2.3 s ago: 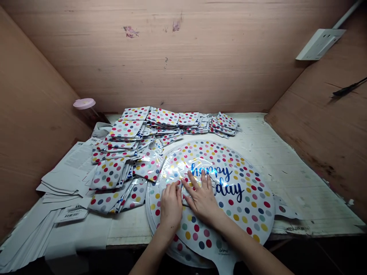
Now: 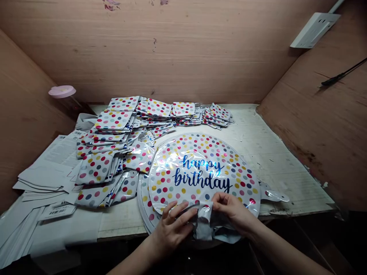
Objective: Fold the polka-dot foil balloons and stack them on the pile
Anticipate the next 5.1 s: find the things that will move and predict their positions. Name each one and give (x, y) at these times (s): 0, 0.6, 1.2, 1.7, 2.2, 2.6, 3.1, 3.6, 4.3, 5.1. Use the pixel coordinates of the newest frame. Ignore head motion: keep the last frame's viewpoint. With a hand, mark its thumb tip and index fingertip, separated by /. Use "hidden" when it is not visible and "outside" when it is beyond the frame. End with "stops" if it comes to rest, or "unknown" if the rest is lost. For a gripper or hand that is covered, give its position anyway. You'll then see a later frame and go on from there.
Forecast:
polka-dot foil balloon: (204, 182) (198, 158) (196, 153) (196, 144) (195, 140) (197, 139) (200, 136) (211, 187) (188, 170) (188, 171)
left hand: (191, 226)/(194, 228) (188, 194)/(191, 171) (155, 167)/(166, 165) (162, 137)/(161, 137) (205, 149)/(205, 138) (205, 150)/(201, 140) (199, 128)/(199, 128) (196, 175)/(206, 176) (176, 175)/(173, 171) (186, 196)/(184, 176)
right hand: (209, 202)/(215, 205) (204, 159)/(199, 154) (236, 173)/(225, 168) (223, 139)/(223, 139) (223, 136)/(226, 132) (216, 150)/(209, 141) (215, 146)/(211, 139) (210, 178)/(210, 163) (199, 168)/(197, 164) (202, 195)/(192, 184)

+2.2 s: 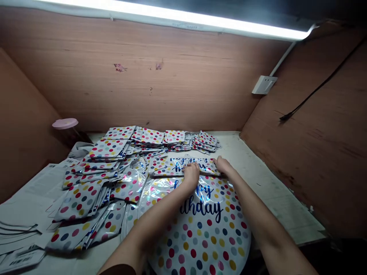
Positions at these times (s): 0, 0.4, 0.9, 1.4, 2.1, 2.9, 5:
polka-dot foil balloon: (186, 166) (187, 165) (190, 163) (199, 218) (178, 199) (178, 200) (162, 137)
left hand: (196, 176)/(195, 164) (196, 177)/(192, 167) (189, 156)/(189, 155) (182, 205)/(193, 206) (166, 205)/(164, 201) (175, 231)/(174, 206) (171, 132)/(171, 129)
right hand: (212, 161)/(214, 158) (206, 176)/(200, 167) (204, 172)/(200, 165) (199, 207)/(199, 190) (189, 196)/(188, 192) (192, 228)/(181, 215) (184, 245)/(177, 236)

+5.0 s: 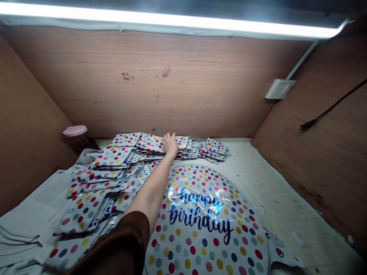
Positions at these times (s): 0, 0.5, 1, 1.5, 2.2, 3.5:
polka-dot foil balloon: (167, 144) (157, 147) stops
polka-dot foil balloon: (202, 219) (204, 226) (195, 221) (188, 215) (189, 189) (194, 193)
left hand: (177, 140)/(177, 136) (193, 186)/(193, 175) outside (185, 263)/(182, 235) (177, 242)/(176, 217) (153, 202)/(161, 201)
right hand: (189, 273)/(181, 261) outside (204, 233)/(211, 236) (200, 220)/(205, 217) (201, 173)/(204, 170) (242, 220)/(229, 214)

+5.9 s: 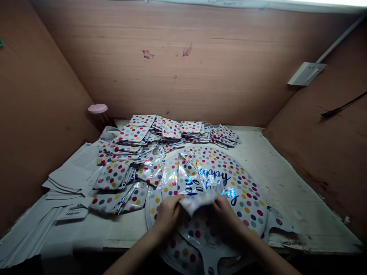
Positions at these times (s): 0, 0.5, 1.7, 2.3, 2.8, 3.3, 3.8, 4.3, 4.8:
polka-dot foil balloon: (196, 187) (190, 186) (194, 195) (190, 195) (181, 134) (190, 126) stops
polka-dot foil balloon: (221, 195) (221, 195) (221, 195) (221, 195) (221, 195) (217, 189) (213, 183) (209, 170) (205, 170)
left hand: (182, 202)/(186, 199) (180, 192)/(176, 182) (180, 196)/(179, 194) (181, 194)/(177, 194) (175, 140)/(174, 142) (199, 147)/(196, 139) (194, 249)/(203, 235) (194, 189)/(190, 168) (198, 202)/(202, 181)

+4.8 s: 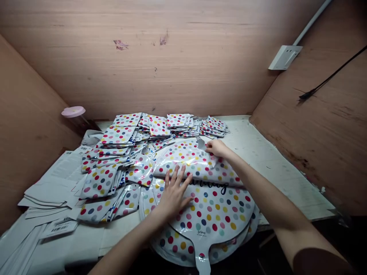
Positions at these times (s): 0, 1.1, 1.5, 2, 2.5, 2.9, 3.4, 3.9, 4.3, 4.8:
polka-dot foil balloon: (195, 164) (202, 148) (199, 177) (189, 202) (196, 199) (192, 197) (194, 200) (189, 188) (192, 191) (190, 192)
polka-dot foil balloon: (206, 202) (206, 202) (206, 202) (206, 202) (206, 202) (206, 202) (188, 160) (202, 187) stops
left hand: (192, 195)/(194, 175) (168, 150)/(171, 147) (131, 201)/(149, 193) (152, 217)/(159, 211) (152, 207)/(149, 216) (163, 203)/(159, 189) (202, 241)/(198, 204) (193, 200)/(186, 179) (193, 198)/(185, 176) (200, 214)/(198, 192)
right hand: (206, 151)/(207, 153) (238, 151)/(228, 150) (252, 208)/(238, 201) (243, 233)/(232, 230) (245, 205)/(240, 208) (223, 188)/(225, 194) (214, 154)/(211, 142) (199, 200)/(191, 187) (230, 212)/(220, 197) (229, 222)/(222, 215)

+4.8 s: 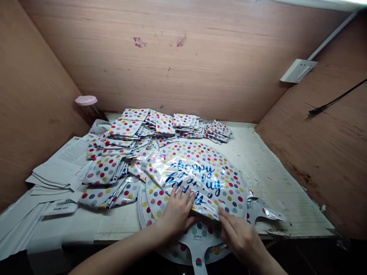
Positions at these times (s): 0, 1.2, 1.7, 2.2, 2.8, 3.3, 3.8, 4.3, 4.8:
polka-dot foil balloon: (189, 189) (179, 180) (185, 185) (185, 189) (186, 188) (183, 186) (149, 171) (106, 164) (104, 159)
polka-dot foil balloon: (204, 172) (204, 172) (204, 172) (204, 172) (204, 172) (204, 172) (204, 172) (204, 172) (191, 176)
left hand: (196, 213)/(196, 192) (170, 190)/(162, 177) (172, 190)/(169, 184) (177, 215)/(184, 201) (174, 185)/(173, 188) (174, 185)/(173, 183) (134, 172)/(135, 175) (124, 160)/(115, 152) (193, 239)/(193, 238)
right hand: (225, 224)/(218, 216) (191, 179)/(191, 182) (183, 172)/(186, 160) (198, 219)/(188, 210) (201, 186)/(197, 188) (178, 187)/(177, 171) (196, 210)/(193, 191) unknown

